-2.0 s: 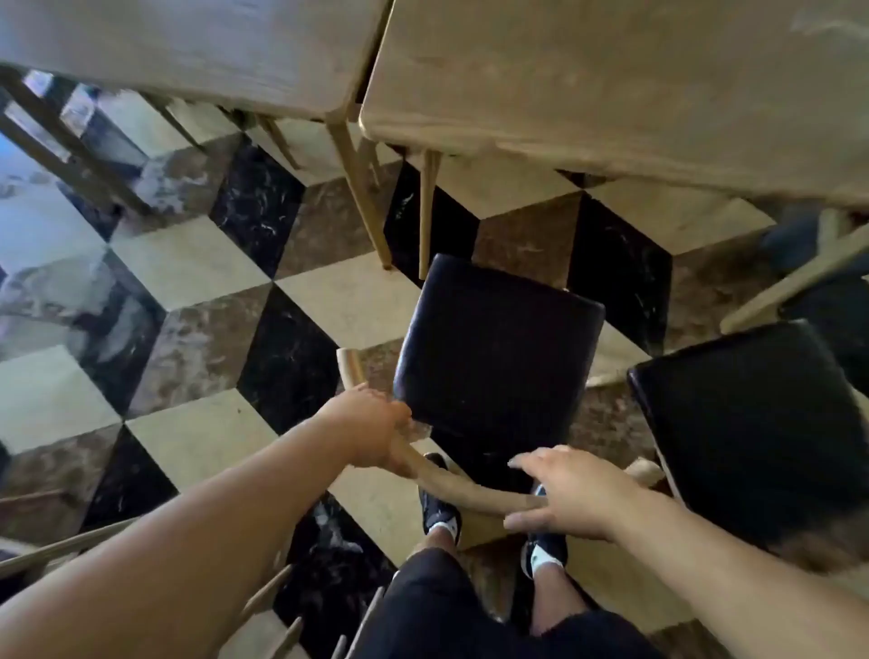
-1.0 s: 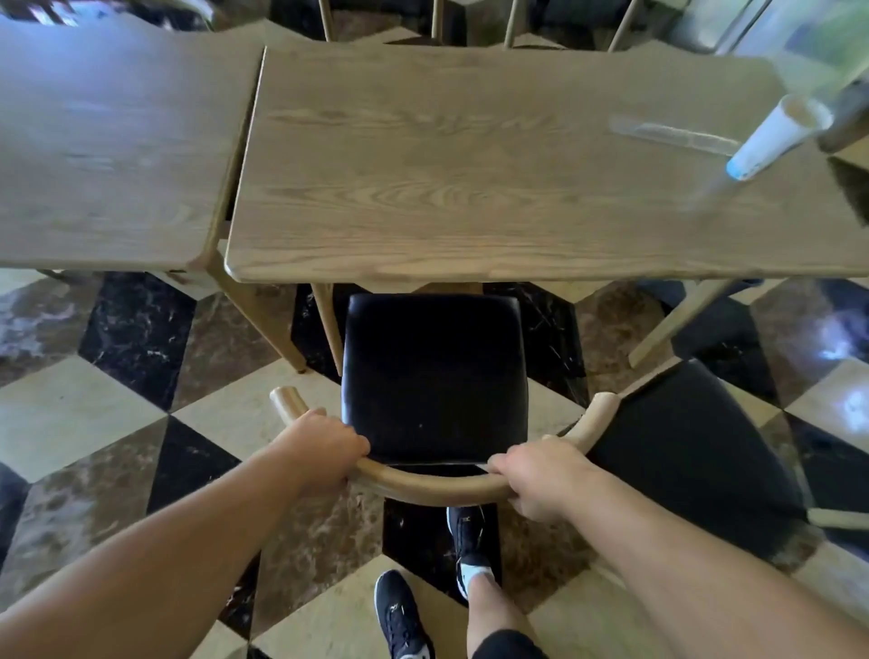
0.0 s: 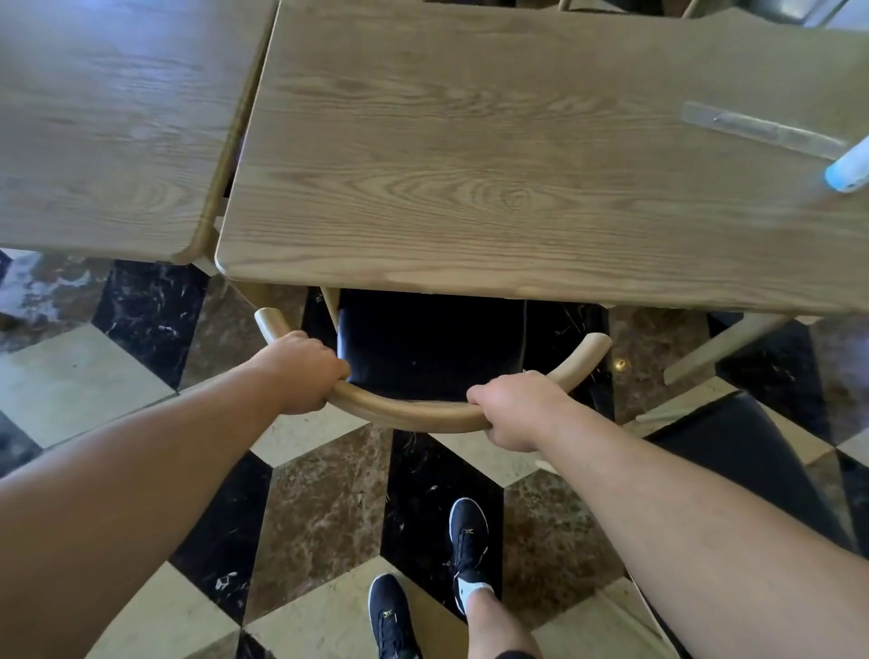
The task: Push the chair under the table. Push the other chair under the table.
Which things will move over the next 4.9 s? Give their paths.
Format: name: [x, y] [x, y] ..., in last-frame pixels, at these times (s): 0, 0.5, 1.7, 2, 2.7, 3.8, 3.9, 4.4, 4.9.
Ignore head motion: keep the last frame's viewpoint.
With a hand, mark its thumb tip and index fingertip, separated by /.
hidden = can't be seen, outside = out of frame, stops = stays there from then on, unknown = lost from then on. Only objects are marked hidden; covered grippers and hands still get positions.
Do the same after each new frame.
wooden chair with black seat: [430, 357] [420, 330] [420, 330] [420, 330] [420, 330] [458, 349] [460, 349] [486, 346] outside
wooden chair with black seat: [754, 462] [754, 462] [716, 521] [714, 515] [694, 412] [749, 362] [744, 365] [747, 364] outside
left hand: [319, 391]/[331, 387] [520, 502]/[521, 405] outside outside [791, 539]/[797, 531] [589, 402]/[567, 342] [556, 411]/[536, 375] [541, 403]/[530, 386] outside
right hand: [496, 420]/[485, 416] [641, 540]/[673, 443] outside outside outside [709, 425]/[700, 384] [688, 405]/[685, 372] [693, 408]/[688, 375] outside

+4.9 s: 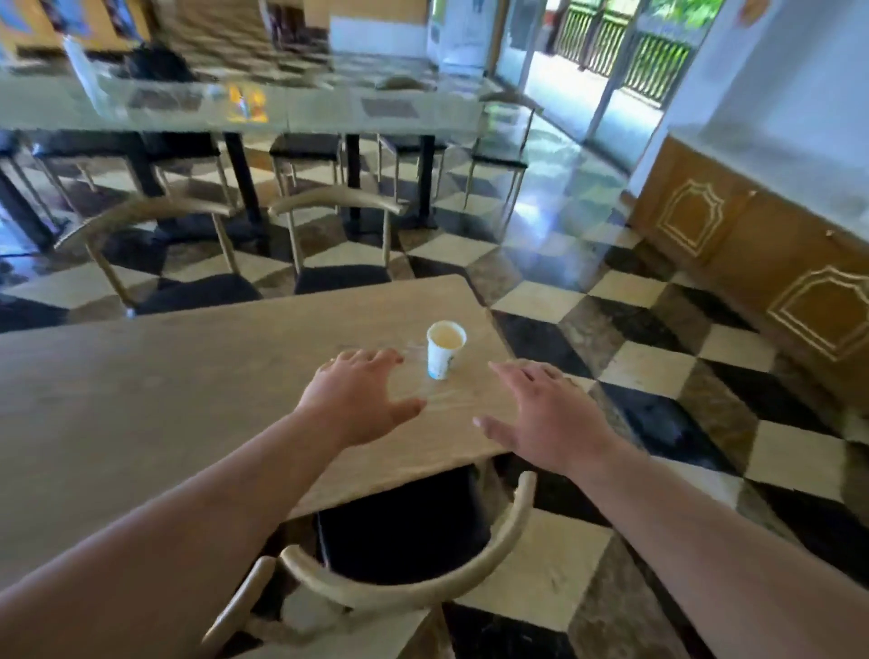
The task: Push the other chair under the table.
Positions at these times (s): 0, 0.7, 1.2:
left hand: [432, 398]/[406, 352] outside outside/[848, 144]
right hand: [482, 411]/[502, 354] outside outside

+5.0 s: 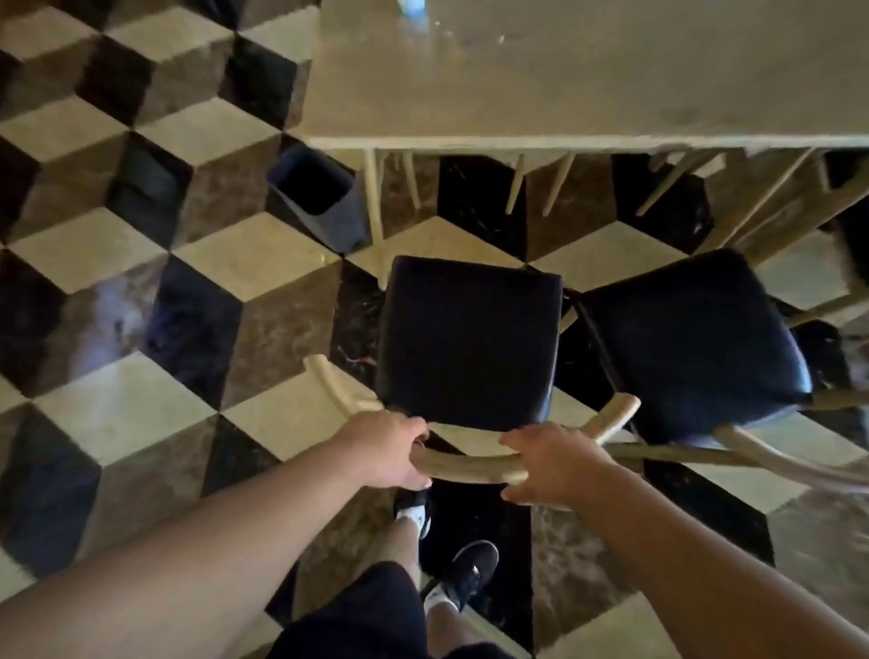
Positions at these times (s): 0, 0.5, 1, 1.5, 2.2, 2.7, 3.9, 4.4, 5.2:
wooden chair with black seat: [468, 360] [464, 323] [475, 246] [477, 237] [469, 224] [469, 224] [469, 224] [469, 224] [450, 235]
wooden chair with black seat: [699, 356] [699, 356] [699, 356] [699, 356] [699, 356] [699, 356] [705, 281] [710, 230] [720, 206]
left hand: [432, 482]/[425, 435] [398, 373]/[408, 375] [436, 244]/[448, 247] [444, 226]/[454, 225] [688, 268]/[685, 225] outside [745, 324]/[758, 325] [731, 253]/[744, 256] [614, 219]/[606, 171]
right hand: [503, 490]/[502, 445] [511, 389]/[503, 384] [534, 242]/[520, 241] [538, 219]/[528, 218] [807, 324]/[830, 275] outside [838, 341]/[818, 334] [822, 266]/[803, 263] [738, 258]/[727, 237]

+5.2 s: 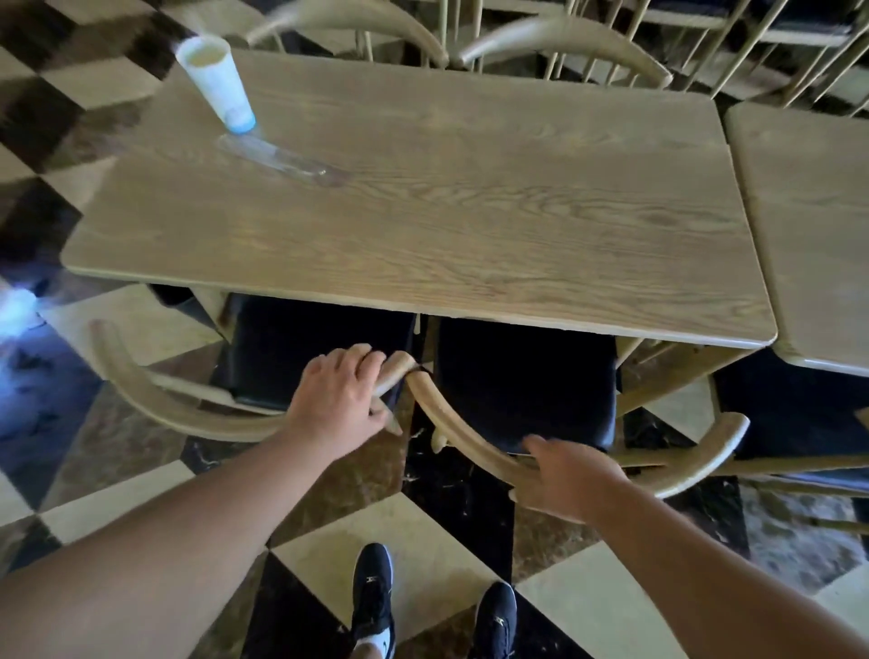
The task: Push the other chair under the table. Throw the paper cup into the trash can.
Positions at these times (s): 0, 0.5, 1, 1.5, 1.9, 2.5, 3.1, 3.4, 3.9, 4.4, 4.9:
wooden chair with black seat: [292, 356] [294, 360] [168, 277] stops
wooden chair with black seat: [532, 391] [517, 389] [507, 374] stops
left hand: [376, 417]/[370, 361] [335, 422]/[328, 401] [358, 403]/[343, 362] outside unknown
right hand: [508, 486]/[514, 446] [458, 448]/[467, 415] [456, 420]/[474, 370] outside/[104, 2] unknown

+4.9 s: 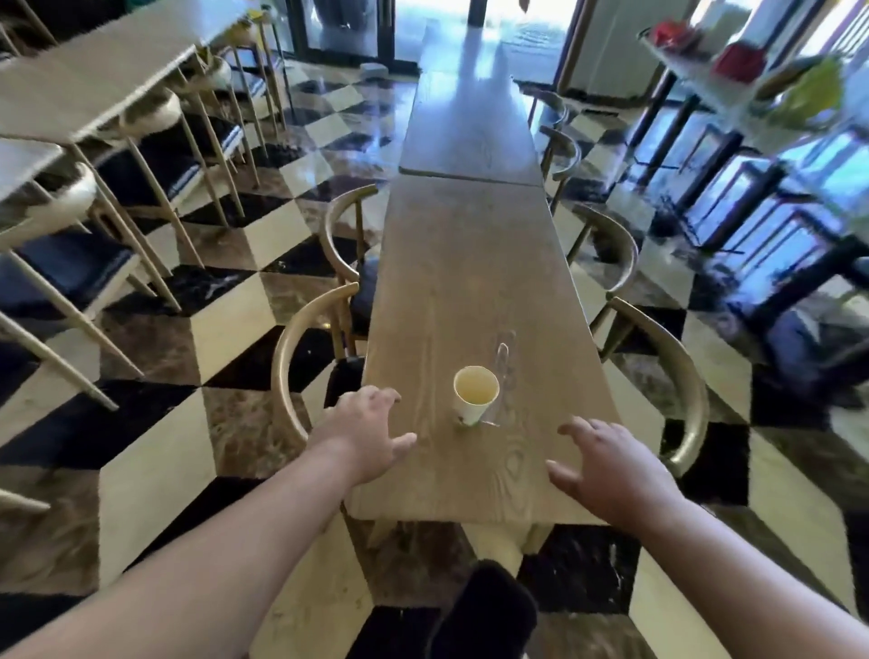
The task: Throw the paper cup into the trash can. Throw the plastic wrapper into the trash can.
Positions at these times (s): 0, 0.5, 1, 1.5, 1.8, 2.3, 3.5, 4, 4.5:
white paper cup: [474, 394] [474, 394] [474, 394] [469, 389] [498, 421] [480, 595] hidden hidden hidden
clear plastic wrapper: [500, 374] [500, 374] [500, 374] [500, 374] [500, 374] [500, 374] [500, 374] [497, 382] [469, 431]
left hand: [416, 428]/[393, 390] [438, 450]/[422, 409] [439, 446]/[418, 414] [453, 449]/[425, 420] [452, 451]/[424, 421] [462, 471]/[439, 435] stops
right hand: [545, 457]/[560, 422] [540, 494]/[558, 462] [470, 424]/[499, 392] [458, 414]/[476, 384] [482, 449]/[502, 407] [486, 623]/[481, 563] [484, 414]/[497, 390] [495, 387]/[509, 368] [501, 455]/[507, 444]

